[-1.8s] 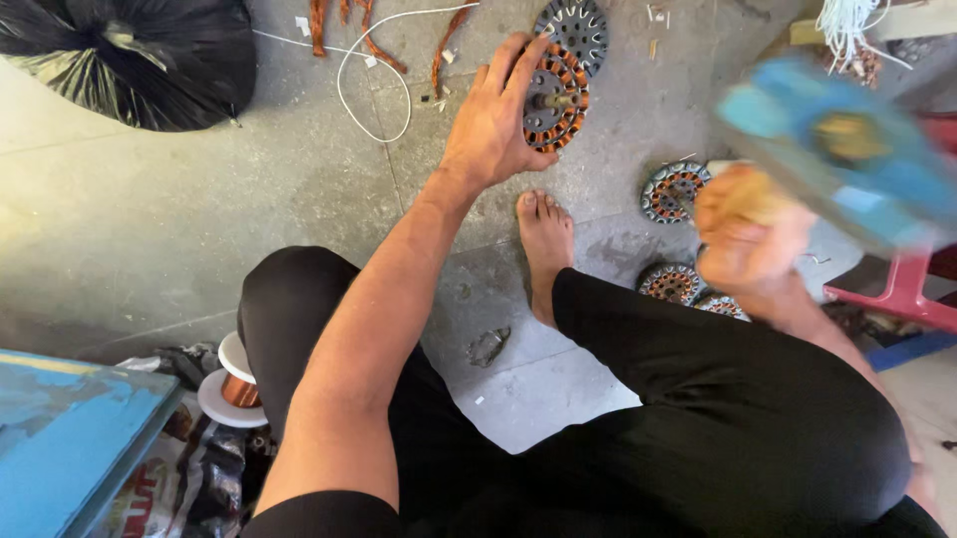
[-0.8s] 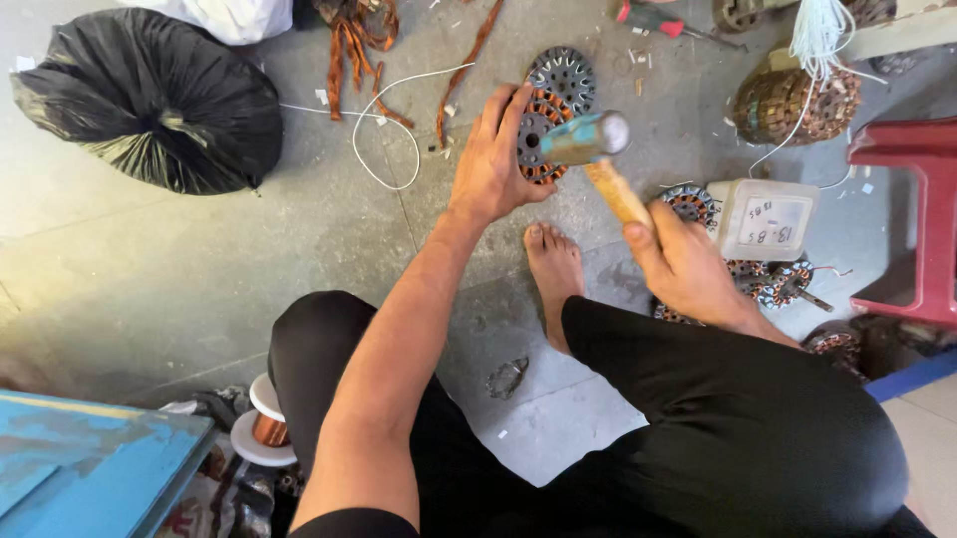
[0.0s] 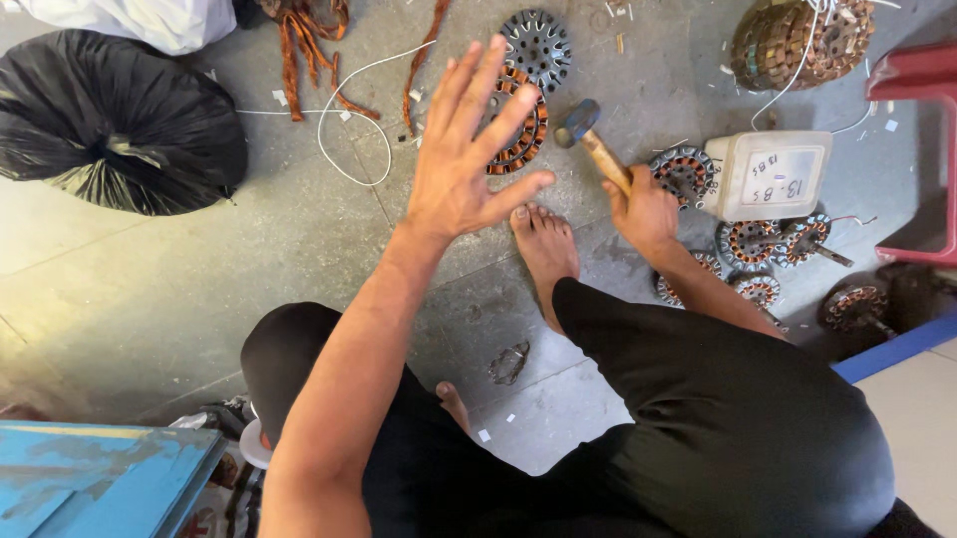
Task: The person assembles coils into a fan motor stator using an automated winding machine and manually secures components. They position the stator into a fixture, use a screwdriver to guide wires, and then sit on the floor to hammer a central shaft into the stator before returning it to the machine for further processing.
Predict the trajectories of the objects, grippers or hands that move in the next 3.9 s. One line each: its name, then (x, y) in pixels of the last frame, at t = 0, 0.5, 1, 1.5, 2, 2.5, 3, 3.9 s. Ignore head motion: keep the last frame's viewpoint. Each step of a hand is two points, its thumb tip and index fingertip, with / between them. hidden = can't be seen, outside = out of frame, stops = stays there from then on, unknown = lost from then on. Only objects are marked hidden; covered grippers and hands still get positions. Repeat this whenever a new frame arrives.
blue-headed hammer with wooden handle: (595, 146) hidden hidden hidden hidden (568, 158) stops
copper-wound stator with open centre hole: (511, 123) (511, 123) (456, 96) (457, 81) (447, 91) (427, 121) (420, 129) (632, 30)
grey metal pipe: hidden hidden (383, 114) hidden hidden hidden hidden (421, 4)
left hand: (552, 177)/(531, 89) (432, 111)/(435, 78) (451, 78)/(450, 88) (454, 66)/(434, 71) (432, 83)/(413, 84) (386, 140)/(370, 118) (354, 111)/(368, 122) outside
right hand: (608, 184)/(632, 174) (488, 181)/(475, 127) (474, 99)/(468, 95) (504, 92)/(503, 88) (493, 137)/(482, 114) (388, 196)/(322, 105) (408, 194)/(388, 89) (577, 60)/outside

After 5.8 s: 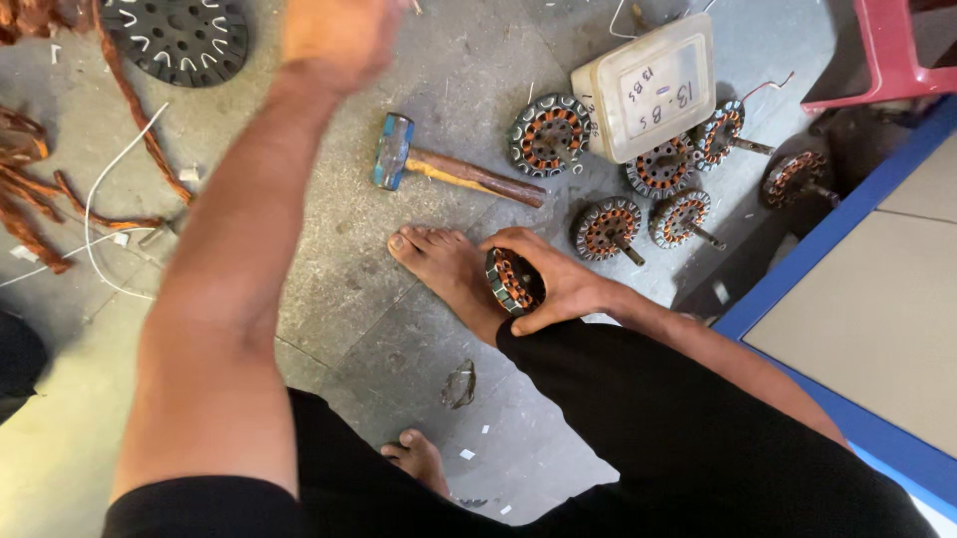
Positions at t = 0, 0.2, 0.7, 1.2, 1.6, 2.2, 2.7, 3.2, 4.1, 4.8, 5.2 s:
copper-wound stator with open centre hole: (513, 281) (456, 290) (428, 304) (452, 248) (481, 213) (495, 195) (494, 214) (528, 207) outside outside outside
dark rag: hidden hidden hidden hidden (520, 15) outside outside outside outside stops
right hand: (515, 332)/(485, 246) (509, 329)/(476, 245) (504, 328)/(478, 246) (472, 296)/(447, 214) (466, 286)/(443, 202) (470, 275)/(453, 193) (469, 281)/(451, 197) (484, 289)/(465, 205) outside (868, 305)/outside unknown

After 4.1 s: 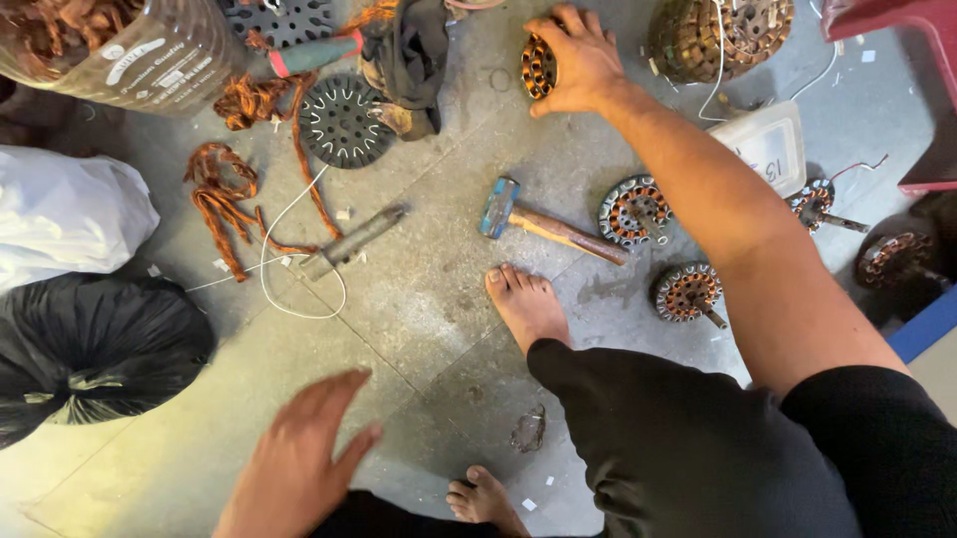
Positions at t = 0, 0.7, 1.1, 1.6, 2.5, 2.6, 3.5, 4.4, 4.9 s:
copper-wound stator with open centre hole: (541, 67) outside stops
left hand: (382, 422)/(368, 364) outside unknown
right hand: (537, 120)/(528, 29) outside unknown

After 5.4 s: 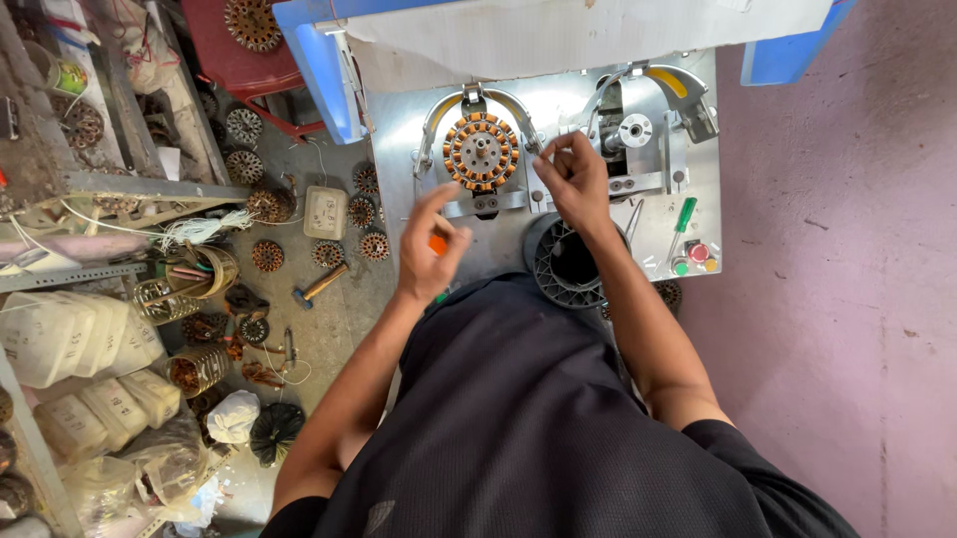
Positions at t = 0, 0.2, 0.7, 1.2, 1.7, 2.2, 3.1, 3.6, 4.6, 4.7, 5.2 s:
thin metal hex key: (413, 194) (413, 194) (391, 194) (383, 201) (468, 241) (495, 218) (496, 207) (498, 207) (497, 195) stops
left hand: (462, 236)/(455, 205) (414, 213)/(400, 201) (401, 217)/(391, 218) (403, 224)/(395, 222) (465, 249)/(462, 245) (489, 196)/(494, 189) (483, 188)/(483, 177) (485, 186)/(483, 176) (481, 184)/(480, 171) stops
right hand: (537, 163)/(549, 158) (507, 151)/(515, 142) (517, 178)/(530, 158) (452, 233)/(445, 216) (474, 236)/(477, 231) (506, 225)/(500, 228) (505, 214)/(498, 227) (506, 212)/(501, 227) (504, 198)/(501, 214) stops

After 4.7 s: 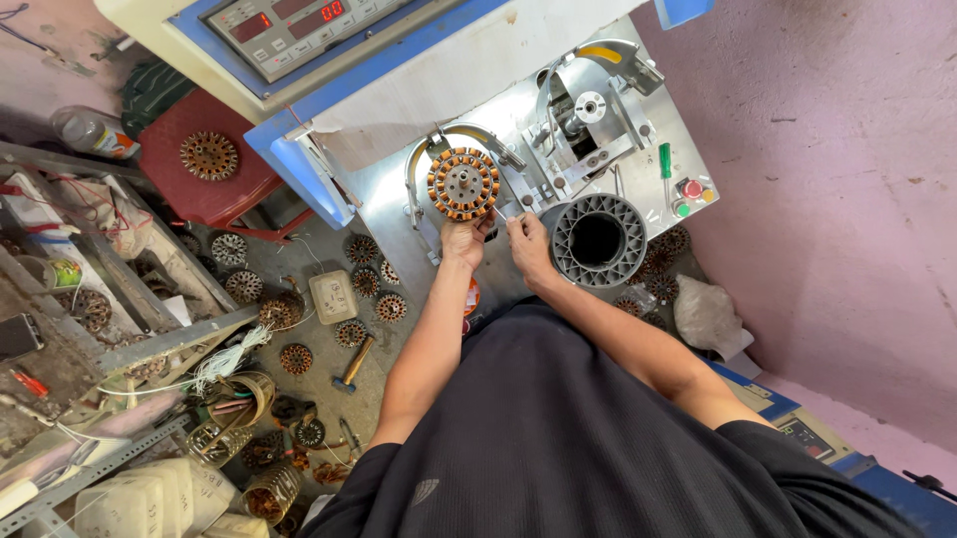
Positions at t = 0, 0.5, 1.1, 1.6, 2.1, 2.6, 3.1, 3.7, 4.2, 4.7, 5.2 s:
thin metal hex key: (501, 214) (496, 212) (502, 214) (505, 202) (502, 200) (503, 199) (510, 197) (509, 197) (513, 227) (517, 257) (517, 257)
left hand: (481, 207)/(476, 195) (478, 206)/(470, 194) (477, 205)/(471, 192) (482, 206)/(474, 188) (484, 208)/(471, 190) (488, 213)/(468, 190) (497, 194)/(486, 185) (493, 196)/(483, 187) (500, 241)/(494, 230) (483, 230)/(469, 217) (465, 216)/(453, 200)
right hand: (509, 215)/(512, 230) (509, 213)/(513, 227) (512, 210)/(519, 221) (513, 203)/(520, 215) (513, 199)/(520, 209) (512, 199)/(521, 209) (516, 198)/(521, 204) (515, 206)/(513, 200) (509, 256)/(510, 216) (456, 162)/(473, 161) (471, 170)/(482, 174)

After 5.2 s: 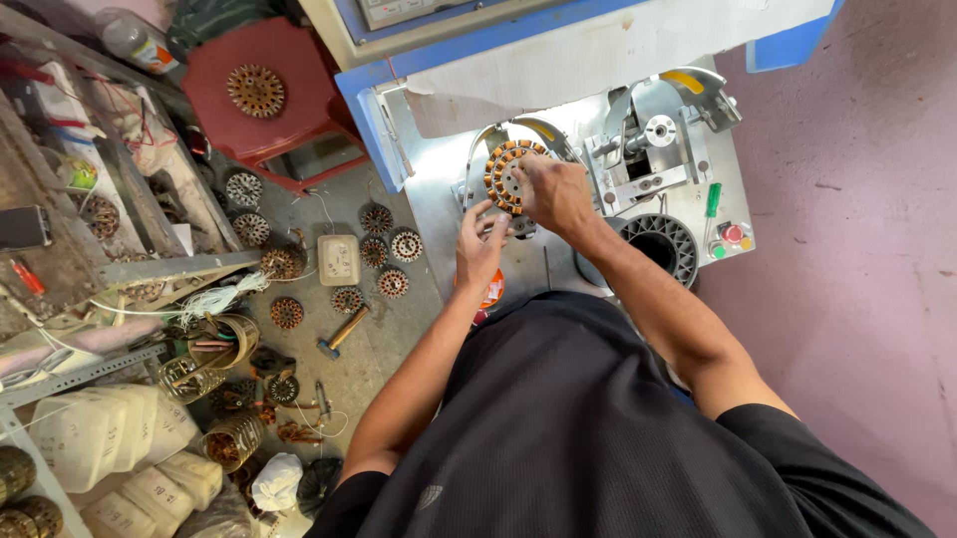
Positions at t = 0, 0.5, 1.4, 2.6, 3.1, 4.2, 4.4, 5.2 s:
copper-wound stator with shaft: (517, 176) (551, 153) (714, 316) (754, 271) stops
copper-wound stator with shaft and white insulation: hidden hidden hidden hidden hidden (619, 321) (667, 342) (585, 214)
left hand: (504, 215)/(492, 198) (506, 217)/(502, 194) (725, 338)/(720, 333) (683, 341)/(677, 332) (626, 393)/(615, 369) (608, 405)/(607, 378) (618, 422)/(616, 393) (557, 228)/(547, 200)
right hand: (521, 170)/(530, 176) (571, 154)/(578, 155) (788, 329)/(771, 325) (729, 324)/(762, 307) (611, 335)/(607, 337) (623, 330)/(622, 330) (675, 367)/(670, 362) (622, 242)/(613, 228)

